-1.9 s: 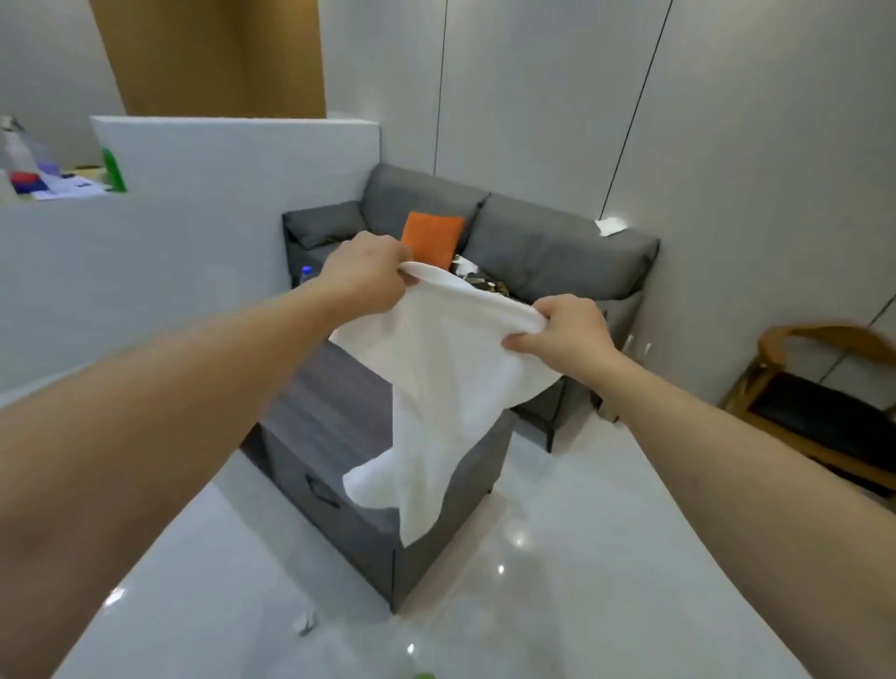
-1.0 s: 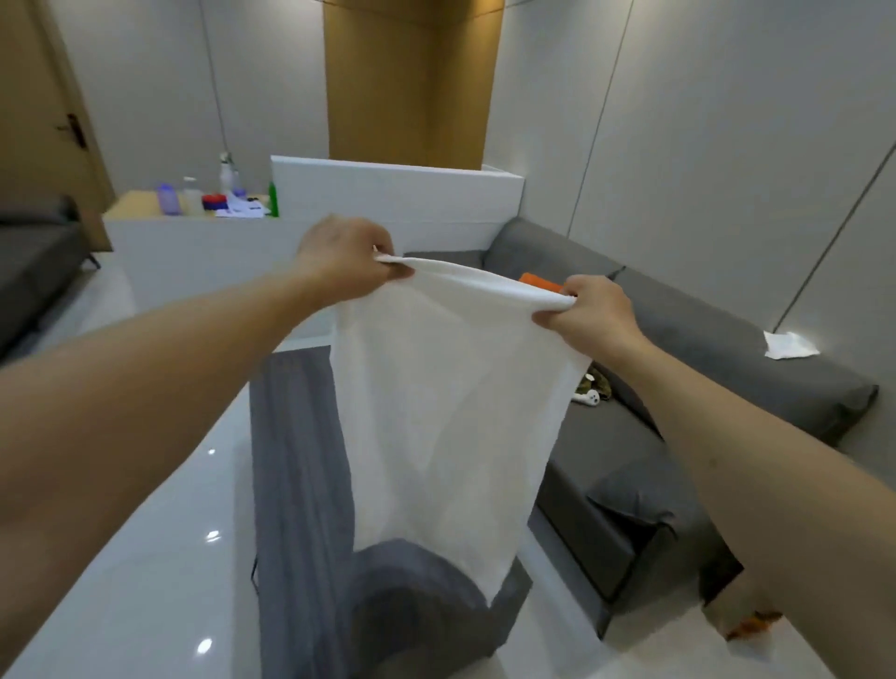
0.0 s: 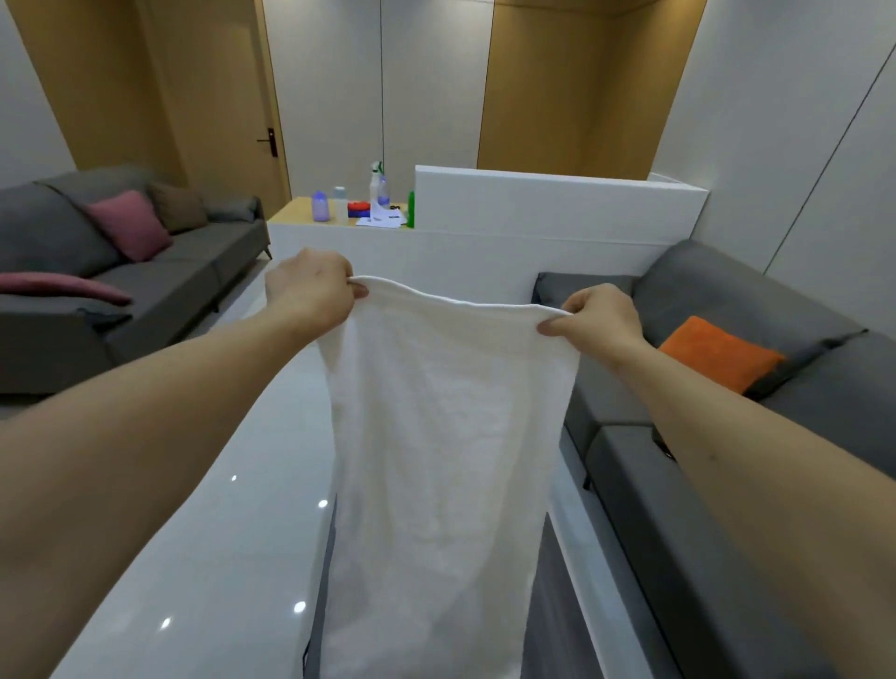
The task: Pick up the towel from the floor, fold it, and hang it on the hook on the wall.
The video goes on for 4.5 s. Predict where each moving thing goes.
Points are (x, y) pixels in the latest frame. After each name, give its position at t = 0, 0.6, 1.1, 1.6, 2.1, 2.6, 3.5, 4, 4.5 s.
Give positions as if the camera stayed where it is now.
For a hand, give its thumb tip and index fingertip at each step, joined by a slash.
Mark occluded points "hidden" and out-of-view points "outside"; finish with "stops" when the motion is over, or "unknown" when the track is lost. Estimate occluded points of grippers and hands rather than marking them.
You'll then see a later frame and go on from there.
white towel: (441, 469) (435, 309) (466, 474) outside (413, 654) (407, 647) outside outside outside
left hand: (367, 277)/(347, 285) (360, 217)/(350, 236) (372, 499)/(368, 518) outside (326, 632)/(323, 647) outside outside outside outside
right hand: (540, 327)/(564, 334) (533, 246)/(530, 257) (556, 493)/(551, 499) outside (486, 582)/(485, 589) (486, 667)/(499, 669) outside outside outside

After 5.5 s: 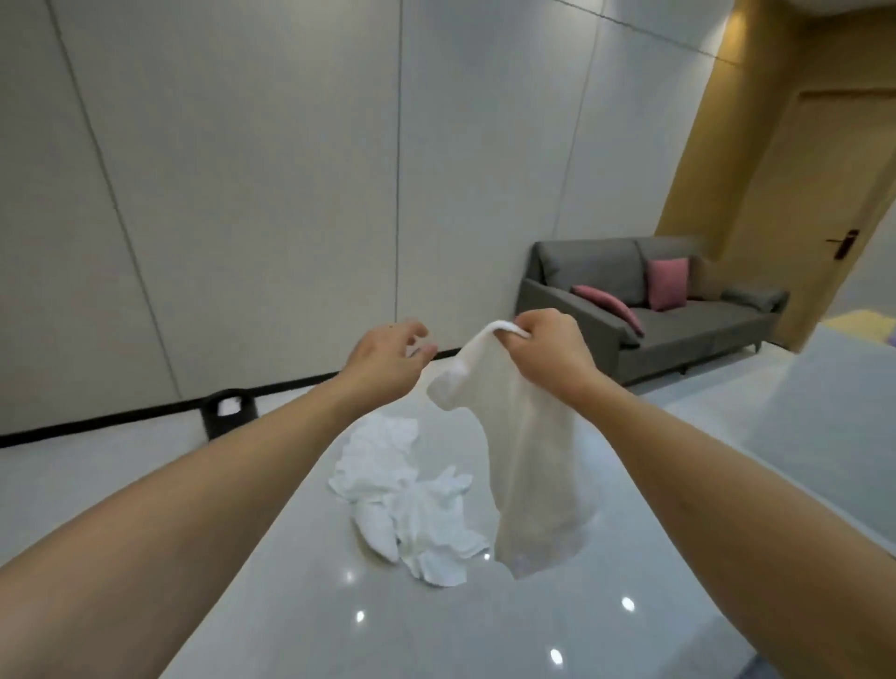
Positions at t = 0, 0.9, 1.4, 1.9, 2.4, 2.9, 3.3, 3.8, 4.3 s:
white towel: (532, 448) outside outside outside hidden hidden hidden hidden hidden
left hand: (432, 343)/(427, 334) outside unknown
right hand: (505, 330)/(527, 355) outside unknown

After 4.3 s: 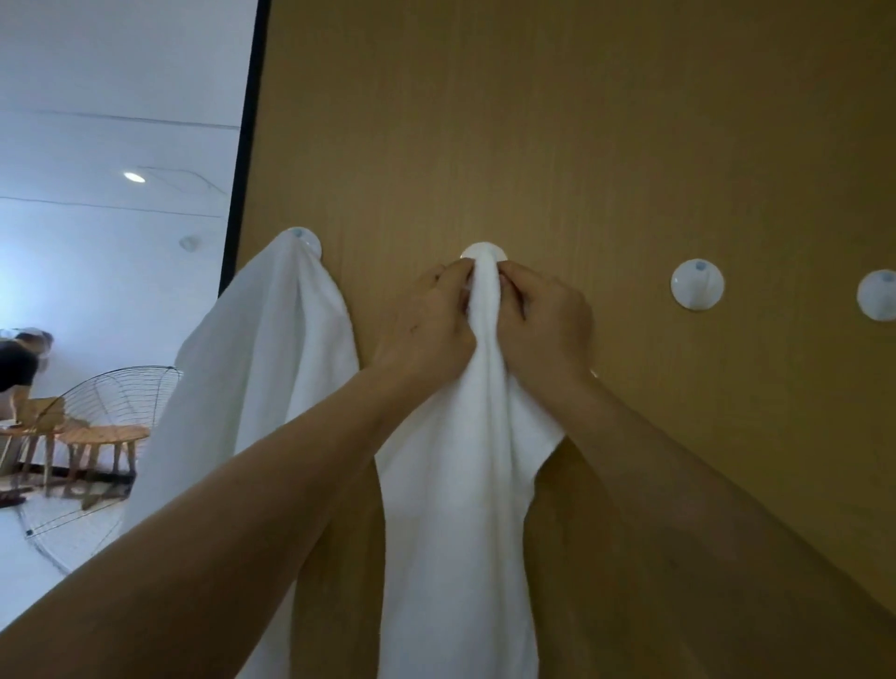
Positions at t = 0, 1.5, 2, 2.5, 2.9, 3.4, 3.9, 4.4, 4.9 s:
white towel: (462, 476) outside outside outside outside outside (473, 461) (461, 445) (484, 464)
left hand: (474, 298)/(474, 265) outside unknown
right hand: (506, 273)/(491, 275) outside outside outside (551, 562)/(531, 582) (588, 475)/(588, 498) (552, 291)/(526, 283) (512, 258)/(489, 243) (493, 269)/(499, 297)

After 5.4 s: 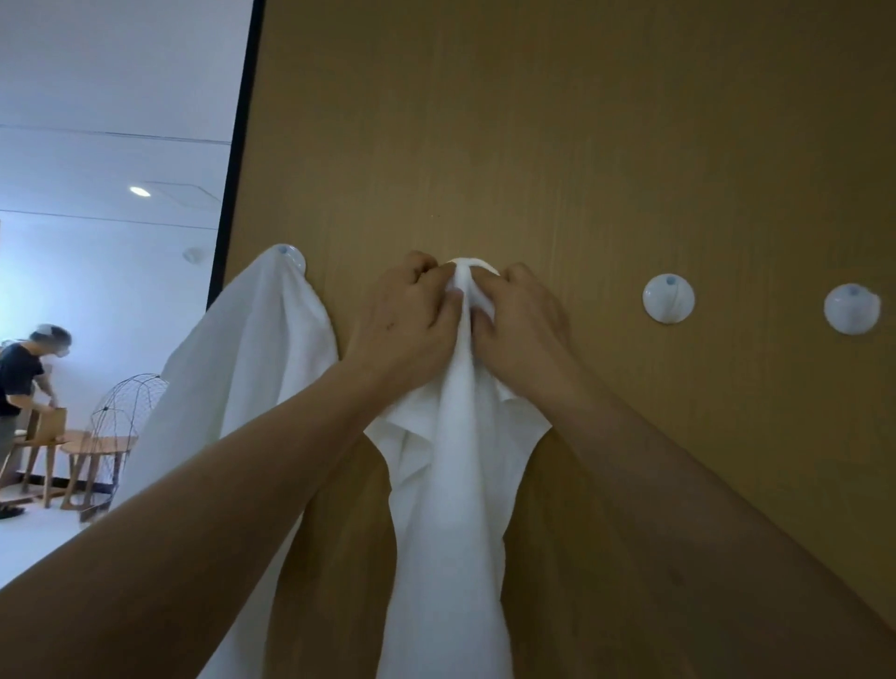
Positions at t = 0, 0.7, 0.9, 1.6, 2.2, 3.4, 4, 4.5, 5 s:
white towel: (451, 469) (438, 478) (435, 487) (433, 467) (433, 467) hidden hidden hidden hidden
left hand: (458, 285)/(452, 266) (438, 295)/(425, 320) (446, 310)/(442, 329) (453, 530)/(441, 464) outside unknown
right hand: (469, 300)/(469, 283) (474, 306)/(480, 300) (463, 329)/(467, 316) (498, 518)/(521, 434) outside unknown

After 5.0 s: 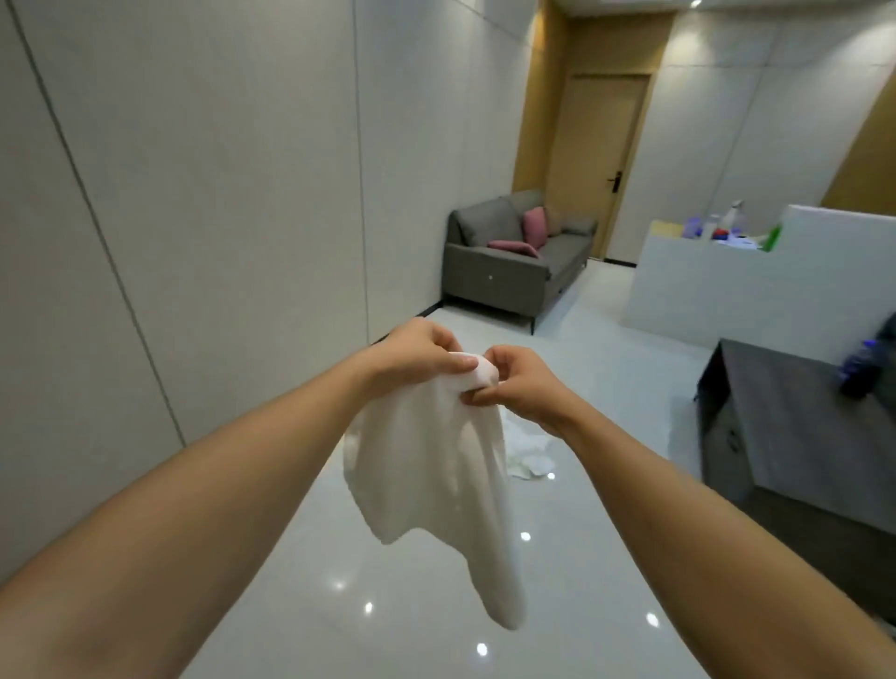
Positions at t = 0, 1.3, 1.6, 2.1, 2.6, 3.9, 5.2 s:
white towel: (434, 469) outside outside outside (894, 269) outside outside
left hand: (478, 362)/(464, 371) outside outside outside outside outside (870, 323)/(870, 325)
right hand: (470, 405)/(484, 387) outside outside outside outside outside outside

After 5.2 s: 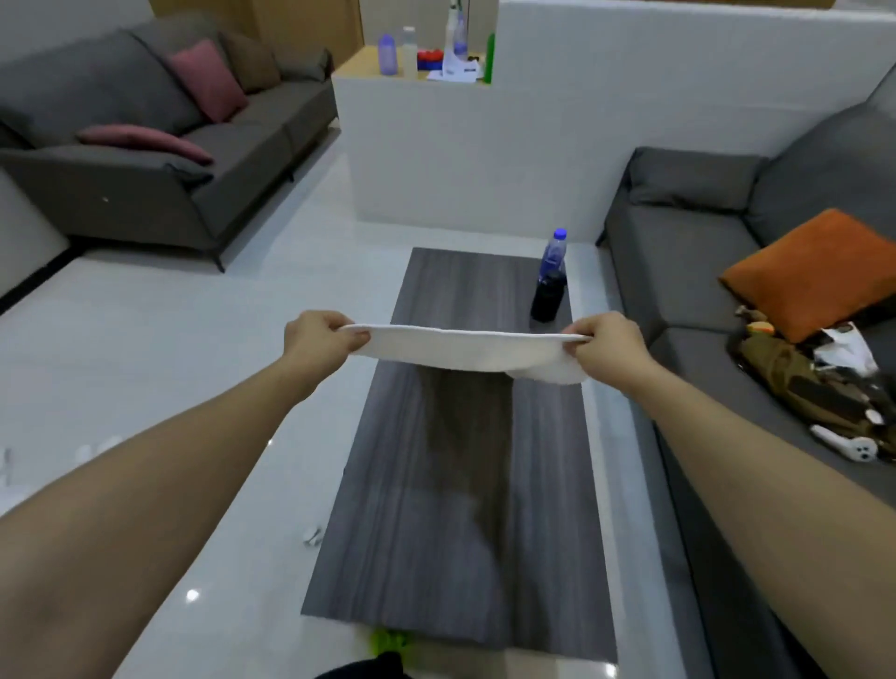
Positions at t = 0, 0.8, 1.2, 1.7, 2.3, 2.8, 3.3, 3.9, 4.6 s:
white towel: (469, 351) (451, 457) (450, 437) (456, 461) (451, 508) (450, 494) (449, 489) (448, 486) (451, 548)
left hand: (362, 333)/(361, 338) (382, 431)/(371, 435) (397, 387)/(392, 388) (383, 510)/(369, 509) (361, 579)/(353, 579) (404, 446)/(392, 448) (398, 435)/(395, 436) (404, 464)/(405, 449) (402, 654)/(409, 633)
right hand: (579, 347)/(558, 347) (541, 458)/(546, 463) (527, 405)/(539, 404) (509, 530)/(528, 531) (526, 603)/(539, 600) (514, 452)/(525, 455) (519, 445)/(521, 447) (484, 494)/(488, 485) (450, 653)/(439, 633)

